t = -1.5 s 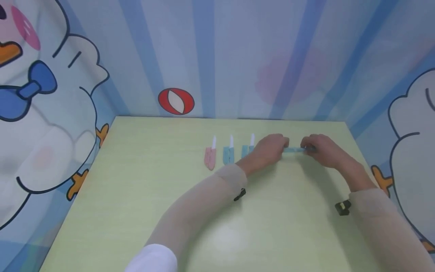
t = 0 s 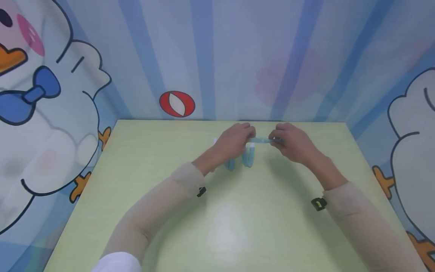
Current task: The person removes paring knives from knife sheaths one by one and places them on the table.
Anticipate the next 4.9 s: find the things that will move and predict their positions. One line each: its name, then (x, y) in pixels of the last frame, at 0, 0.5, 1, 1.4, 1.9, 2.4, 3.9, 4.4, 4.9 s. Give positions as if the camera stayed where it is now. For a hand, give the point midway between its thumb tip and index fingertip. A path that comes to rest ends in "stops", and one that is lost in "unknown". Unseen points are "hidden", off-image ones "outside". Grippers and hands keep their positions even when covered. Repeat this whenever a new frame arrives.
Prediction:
paring knife with light blue handle and white blade: (268, 141) (255, 139) (247, 138) (245, 138) (244, 139) (244, 140) (241, 136) (235, 131) (232, 126)
light blue knife sheath: (256, 140) (244, 138) (235, 137) (233, 138) (230, 139) (226, 139) (214, 134) (212, 134) (210, 132)
left hand: (247, 139) (237, 138) (228, 137) (227, 138) (224, 140) (221, 139) (210, 136) stops
right hand: (267, 142) (256, 140) (249, 139) (248, 139) (249, 141) (248, 141) (243, 139) (237, 136) (232, 130)

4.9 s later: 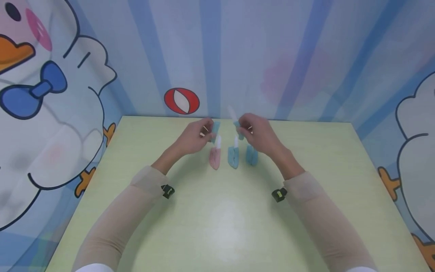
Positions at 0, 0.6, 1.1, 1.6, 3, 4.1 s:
paring knife with light blue handle and white blade: (237, 124) (230, 123) (223, 124) (218, 126) (206, 143) (200, 148)
light blue knife sheath: (215, 130) (213, 130) (212, 131) (210, 135) (198, 150) (195, 155)
left hand: (214, 133) (211, 133) (211, 133) (208, 135) (197, 148) (194, 153)
right hand: (237, 129) (229, 129) (222, 131) (217, 133) (207, 147) (205, 152)

